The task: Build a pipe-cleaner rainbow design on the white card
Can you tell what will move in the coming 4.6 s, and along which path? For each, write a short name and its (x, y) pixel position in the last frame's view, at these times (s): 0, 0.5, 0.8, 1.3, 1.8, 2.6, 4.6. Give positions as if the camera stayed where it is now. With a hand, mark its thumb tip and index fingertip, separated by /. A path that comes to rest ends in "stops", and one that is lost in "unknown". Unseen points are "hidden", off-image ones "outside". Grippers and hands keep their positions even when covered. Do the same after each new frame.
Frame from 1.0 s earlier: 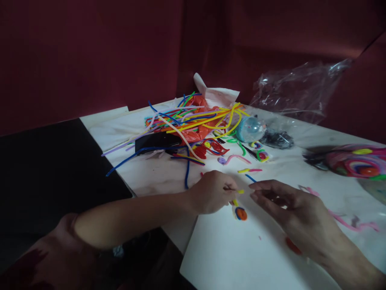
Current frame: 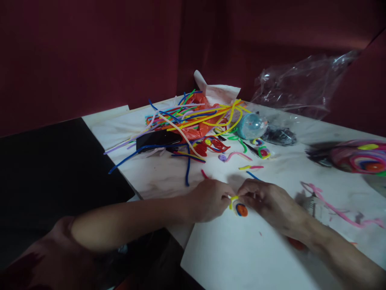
left hand: (228, 200)/(234, 204) (227, 203)/(228, 204) (231, 204)/(231, 204) (236, 210)/(234, 205) (231, 209)/(234, 203) (233, 209)/(232, 202) (235, 210)/(235, 203)
right hand: (245, 194)/(239, 200) (242, 193)/(234, 197) (253, 201)/(244, 204) (249, 215)/(242, 216) (247, 215)/(241, 217) (242, 211)/(239, 210) (243, 211)/(239, 210)

